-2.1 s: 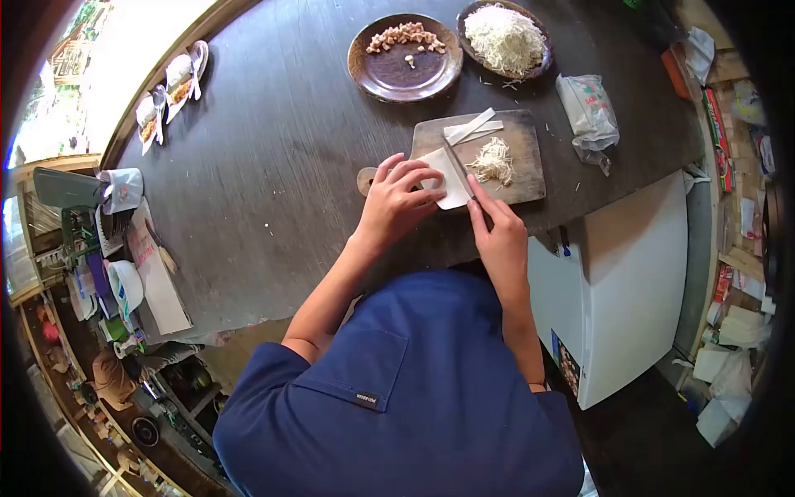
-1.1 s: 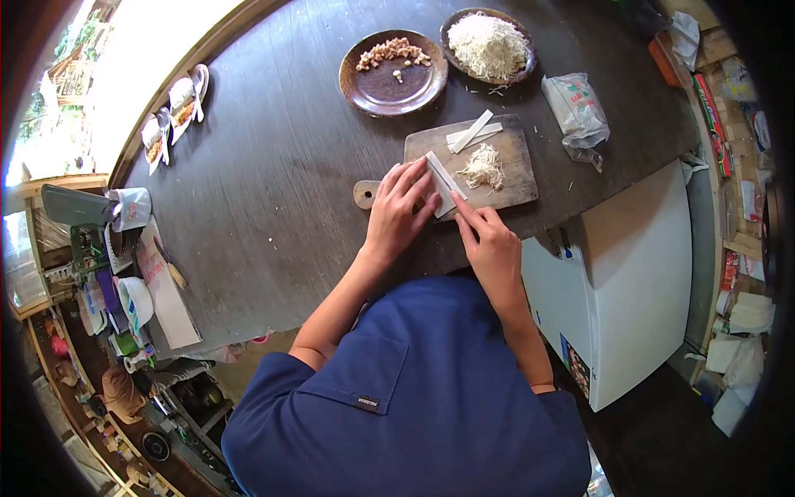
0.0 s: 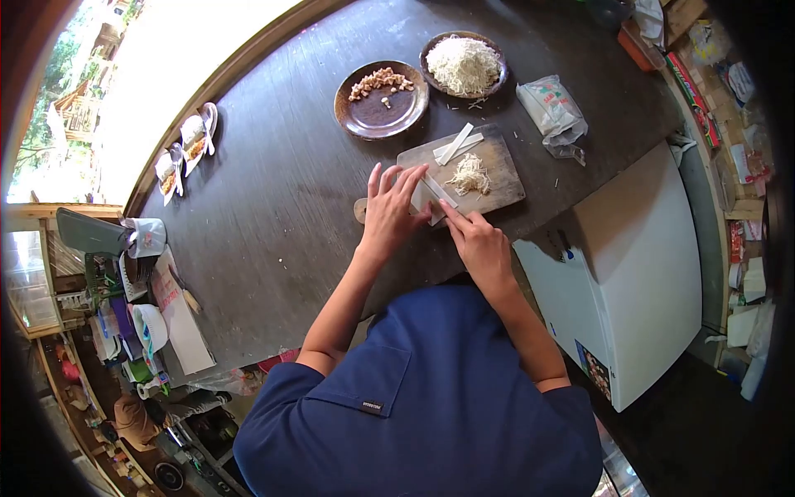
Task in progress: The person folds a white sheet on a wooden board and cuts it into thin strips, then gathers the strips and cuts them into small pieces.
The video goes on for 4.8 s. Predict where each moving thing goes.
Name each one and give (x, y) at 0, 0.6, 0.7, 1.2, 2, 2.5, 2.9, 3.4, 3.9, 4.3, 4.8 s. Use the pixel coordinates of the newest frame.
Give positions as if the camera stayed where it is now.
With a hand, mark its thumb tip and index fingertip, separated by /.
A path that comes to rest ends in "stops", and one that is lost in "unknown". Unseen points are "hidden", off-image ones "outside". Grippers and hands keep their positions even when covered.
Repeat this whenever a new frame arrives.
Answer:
kitchen knife with dark handle: (441, 201) (444, 206) (444, 207) (459, 223) (437, 205) (432, 204) (432, 204) (434, 206) (439, 212) (446, 221) (447, 222)
left hand: (425, 209)/(424, 164) (424, 200)/(423, 159) (424, 199)/(423, 163) (425, 197)/(426, 173) (412, 202)/(411, 185) (412, 203)/(409, 179) (413, 196)/(414, 151) (413, 194)/(409, 152) (414, 191)/(412, 154) (415, 192)/(416, 160) (427, 219)/(428, 186)
right hand: (448, 224)/(440, 201) (451, 230)/(445, 206) (453, 232)/(447, 209) (467, 250)/(461, 224) (446, 231)/(436, 204) (442, 231)/(430, 204) (444, 232)/(434, 205) (447, 235)/(436, 207) (450, 243)/(442, 214) (458, 253)/(450, 223) (456, 253)/(449, 225)

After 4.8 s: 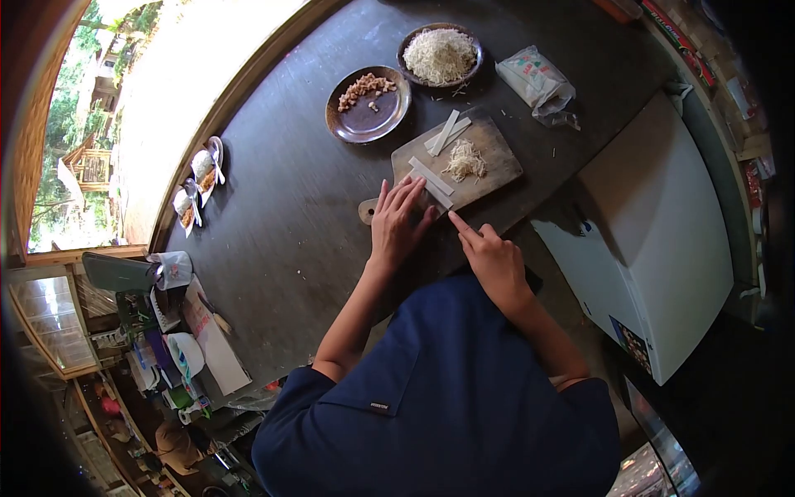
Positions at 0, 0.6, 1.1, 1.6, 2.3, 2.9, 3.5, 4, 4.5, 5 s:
kitchen knife with dark handle: (447, 210) (469, 231) (457, 213) (447, 203) (434, 197) (434, 198) (434, 198) (432, 198) (434, 202) (442, 208)
left hand: (430, 210)/(423, 178) (435, 209)/(425, 179) (438, 215)/(409, 179) (423, 208)/(401, 188) (423, 202)/(407, 181) (423, 203)/(406, 181) (424, 203)/(407, 181) (396, 185)/(391, 163) (406, 183)/(402, 149) (404, 183)/(398, 152)
right hand: (462, 240)/(450, 212) (484, 262)/(474, 234) (469, 239)/(460, 213) (459, 228)/(450, 203) (444, 221)/(433, 195) unknown

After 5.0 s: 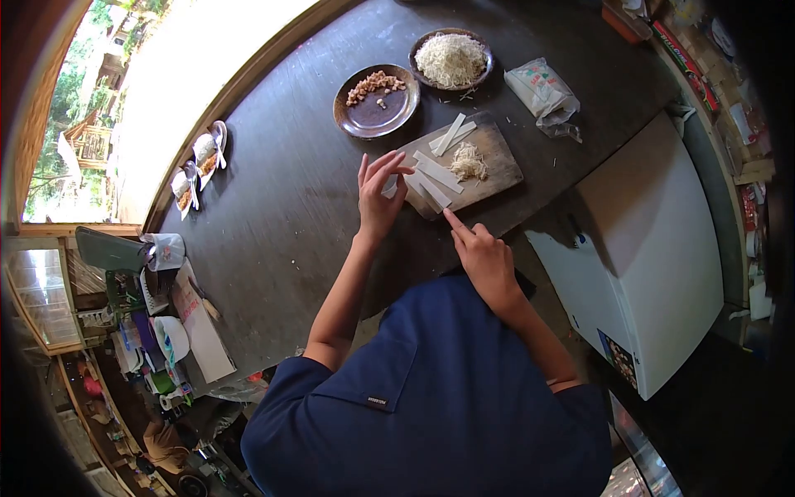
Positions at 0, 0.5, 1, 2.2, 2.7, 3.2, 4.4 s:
kitchen knife with dark handle: (442, 207) (450, 215) (476, 241) (485, 219) (484, 218) (469, 227) (491, 207)
white wrapper sheet: (429, 183) (431, 187) (433, 186) (435, 190) (432, 194) (425, 202) (432, 137)
left hand: (406, 180)/(403, 150) (417, 188)/(412, 155) (416, 189)/(417, 162) (414, 195)/(439, 168) (415, 196)/(425, 185) (408, 201)/(419, 189) (433, 142)/(422, 125)
right hand: (454, 237)/(446, 209) (461, 245)/(452, 218) (489, 273)/(483, 245) (490, 245)/(502, 210) (487, 243)/(499, 210) (477, 248)/(486, 217) (494, 231)/(509, 203)

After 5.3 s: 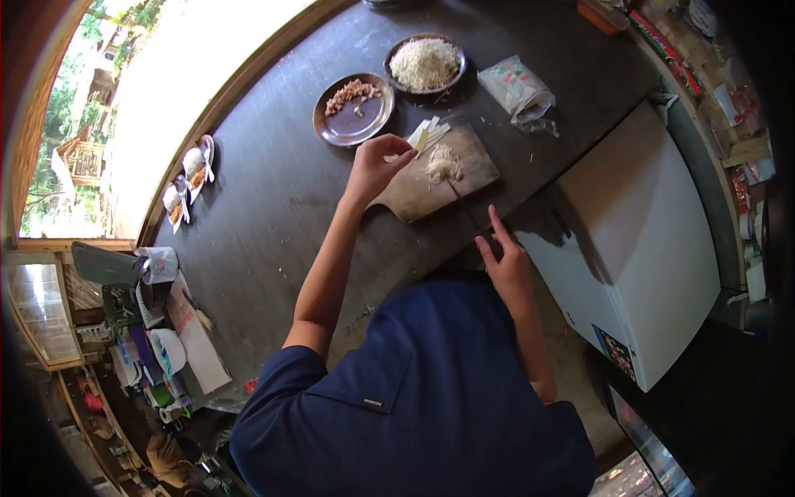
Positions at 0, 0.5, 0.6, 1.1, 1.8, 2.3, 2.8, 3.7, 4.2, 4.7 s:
kitchen knife with dark handle: (471, 215) (444, 212) (442, 211) (447, 219) (448, 217) (447, 217) (436, 204) (445, 212) (440, 204) (435, 200)
white wrapper sheet: (409, 147) (411, 204) stops
left hand: (414, 153)/(408, 150) (410, 206)/(413, 192) (415, 209)/(420, 198) (417, 213)/(424, 199) (417, 212)/(422, 199) (419, 212)/(422, 200) stops
right hand: (476, 240)/(489, 209) (459, 237)/(465, 202) (459, 237)/(462, 204) (459, 239)/(468, 227) (458, 232)/(471, 232) (458, 231)/(471, 229) (448, 214)/(461, 215) (457, 225)/(471, 223) (454, 217)/(464, 222) (445, 213)/(458, 212)

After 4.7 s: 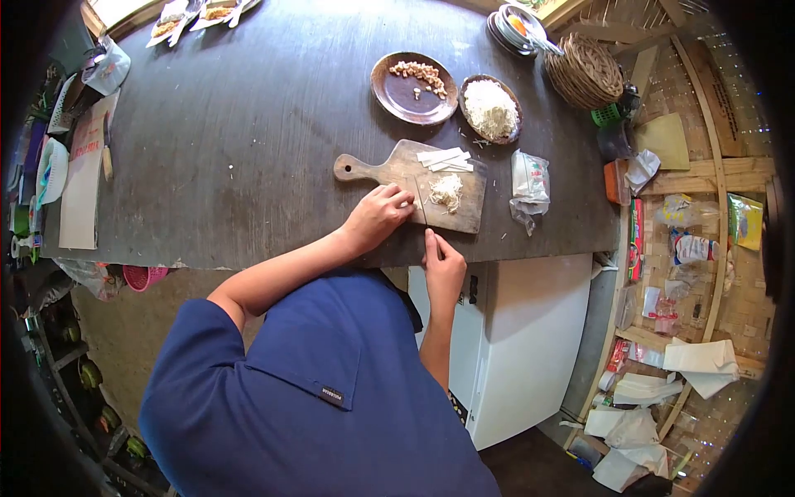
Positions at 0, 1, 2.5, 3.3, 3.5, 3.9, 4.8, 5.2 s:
kitchen knife with dark handle: (424, 214) (422, 230) (419, 219) (420, 234) (418, 216) stops
right hand: (428, 232)/(431, 235) (424, 247)/(420, 254) (419, 237)/(415, 242) (419, 250)/(420, 256) (419, 237)/(418, 243) (416, 234)/(413, 239) (417, 236)/(415, 242) (416, 239)/(414, 245)

